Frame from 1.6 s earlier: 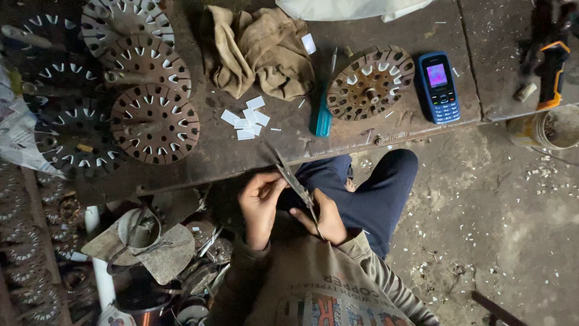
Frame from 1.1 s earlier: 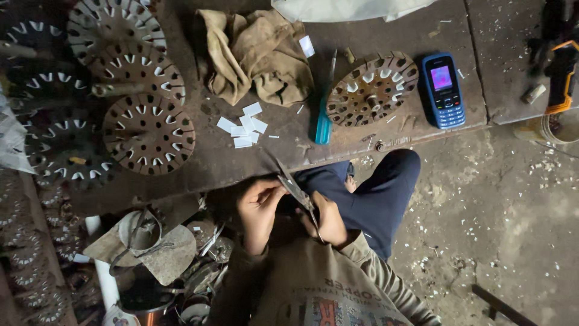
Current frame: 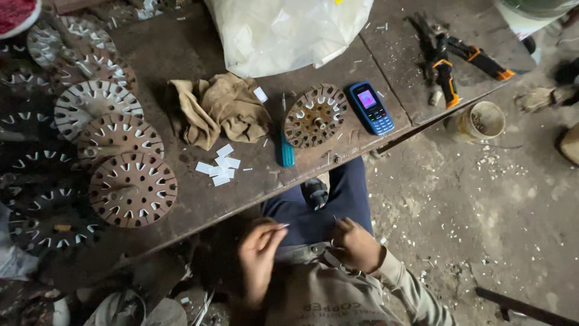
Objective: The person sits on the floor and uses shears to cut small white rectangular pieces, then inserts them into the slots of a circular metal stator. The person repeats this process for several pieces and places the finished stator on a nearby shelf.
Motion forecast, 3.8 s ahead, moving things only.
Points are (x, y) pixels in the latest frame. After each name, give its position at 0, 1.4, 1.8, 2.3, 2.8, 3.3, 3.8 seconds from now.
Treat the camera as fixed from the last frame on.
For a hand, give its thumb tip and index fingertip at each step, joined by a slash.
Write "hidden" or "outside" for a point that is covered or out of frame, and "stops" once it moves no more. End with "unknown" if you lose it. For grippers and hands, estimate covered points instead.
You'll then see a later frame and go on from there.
metal shears: (324, 251) (319, 266) stops
small white insulation piece: (285, 225) (291, 186) (258, 179) (260, 183) (262, 187) stops
left hand: (281, 232)/(279, 226) (284, 187)/(284, 183) (253, 182)/(250, 176) (255, 182)/(253, 178) (257, 193)/(255, 187) stops
right hand: (331, 254)/(330, 247) (304, 194)/(303, 186) (263, 183)/(266, 179) (273, 186)/(267, 175) (268, 191)/(267, 180) (272, 191)/(270, 187) (274, 191)/(268, 187)

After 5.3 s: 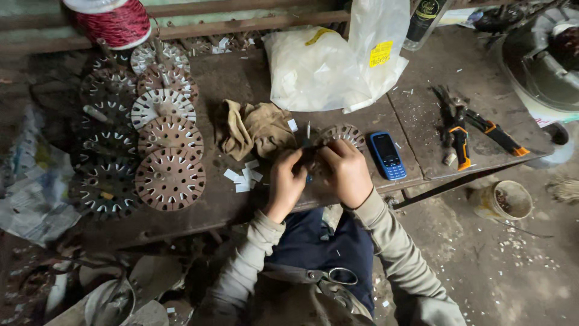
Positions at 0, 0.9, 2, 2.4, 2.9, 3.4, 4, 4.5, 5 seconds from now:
metal shears: (315, 276) (315, 276) (304, 280) (305, 251) (289, 241) (290, 240) (291, 242) (319, 284) (321, 284)
rusty round slotted stator: (337, 147) (331, 146) (327, 155) stops
small white insulation piece: hidden hidden hidden (238, 181) (264, 216) (269, 216) (271, 217) (280, 223) (297, 222)
left hand: (304, 167)/(304, 151) (318, 150)/(311, 138) (246, 176)/(239, 166) (239, 188)/(239, 185) (267, 219)/(267, 212) (271, 221)/(271, 213) (273, 221)/(272, 216) (276, 227)/(276, 220) (295, 227)/(293, 230)
right hand: (324, 171)/(321, 156) (324, 141)/(327, 115) (334, 299)/(327, 284) (313, 283)/(321, 281) (279, 268)/(294, 258) (282, 256)/(296, 256) (294, 264)/(299, 257) (334, 288)/(325, 264) (303, 228)/(303, 221)

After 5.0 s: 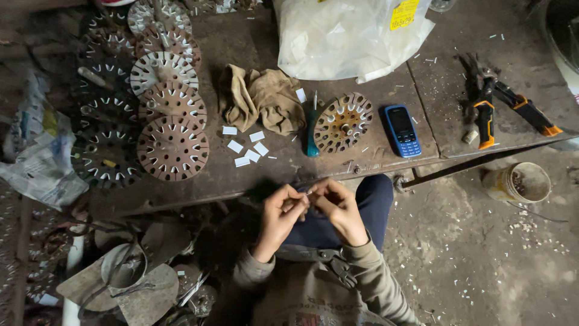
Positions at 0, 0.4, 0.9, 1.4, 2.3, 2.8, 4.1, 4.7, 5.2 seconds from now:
small white insulation piece: (307, 193) (299, 193) (291, 174) (291, 170) (294, 165) (294, 168) (290, 171) (291, 172) (300, 163)
left hand: (304, 198)/(302, 201) (297, 192)/(289, 193) (286, 175)/(285, 168) (285, 172)/(285, 169) (289, 169)/(290, 161) (293, 170)/(285, 172) (284, 173)/(285, 167) (285, 174)/(286, 170) (292, 167)/(292, 158)
right hand: (313, 199)/(313, 193) (305, 203)/(305, 192) (299, 180)/(300, 172) (297, 174)/(297, 168) (299, 173)/(300, 161) (298, 173)/(299, 166) (297, 174)/(294, 170) (296, 176)/(295, 171) (306, 172)/(308, 162)

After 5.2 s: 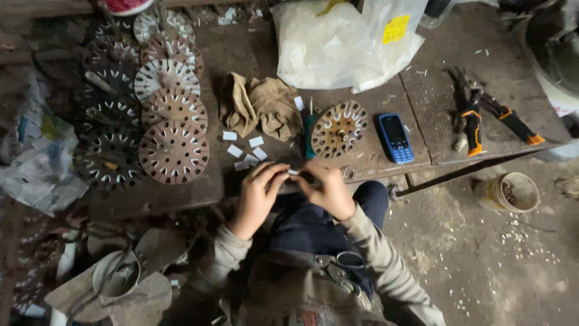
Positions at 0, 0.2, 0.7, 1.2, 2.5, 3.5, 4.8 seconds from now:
metal shears: (326, 262) (326, 262) (326, 262) (326, 262) (321, 267) (295, 221) (292, 220)
rusty round slotted stator: (338, 129) (338, 129) (337, 126) (335, 129) (326, 136) stops
small white insulation piece: (292, 172) (327, 141) hidden hidden hidden hidden hidden
small white insulation piece: (256, 141) (256, 141) (256, 141) (256, 141) hidden (256, 144) (278, 188)
left hand: (284, 176)/(284, 167) (305, 158)/(297, 139) (311, 140)/(312, 126) (321, 130)/(313, 112) (260, 134)/(257, 129) (259, 148)/(257, 137) (278, 194)/(278, 184)
right hand: (298, 180)/(300, 171) (331, 158)/(334, 143) (334, 138)/(330, 118) (334, 125)/(345, 97) (345, 285)/(342, 264) (294, 257)/(295, 235) (284, 249)/(295, 235)

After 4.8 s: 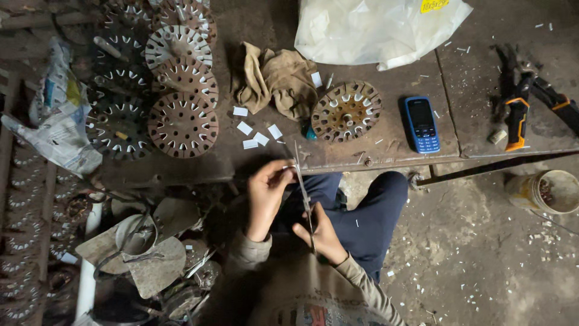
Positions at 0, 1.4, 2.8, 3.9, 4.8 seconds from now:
metal shears: (305, 199) (330, 250) stops
small white insulation piece: (291, 166) (314, 184) (291, 161) (292, 157) (291, 154)
left hand: (291, 171)/(292, 162) (313, 192)/(309, 179) (286, 161)/(287, 156) (288, 163)/(287, 154) (287, 156)/(287, 152)
right hand: (294, 227)/(306, 215) (326, 191)/(324, 187) (298, 164)/(297, 156) (301, 162)/(298, 155) (297, 160)/(300, 148)

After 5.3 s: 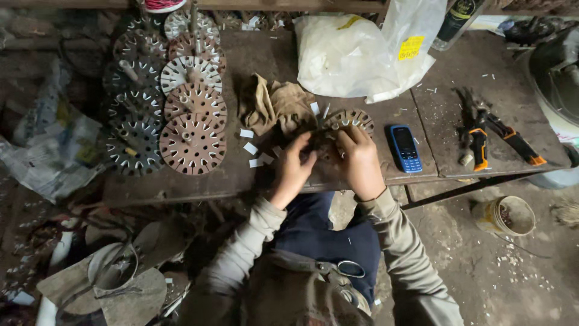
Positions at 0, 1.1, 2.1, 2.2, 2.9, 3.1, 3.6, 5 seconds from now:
metal shears: (326, 269) (326, 269) (330, 255) (326, 241) (293, 218) (294, 214) (294, 221) (318, 258)
small white insulation piece: (246, 133) (246, 133) (235, 173) (233, 177) (275, 196) (274, 197) (283, 200) (291, 203)
left hand: (315, 149)/(310, 131) (341, 130)/(332, 116) (246, 191)/(236, 166) (241, 202)/(234, 177) (278, 199)/(276, 190) (279, 201)/(276, 195) (283, 202)/(282, 201) (291, 206)/(285, 209)
right hand: (330, 152)/(333, 134) (358, 134)/(369, 109) (346, 274)/(353, 267) (333, 271)/(341, 268) (284, 242)/(296, 232) (284, 239)/(299, 230) (289, 240)/(300, 241) (297, 204)/(302, 202)

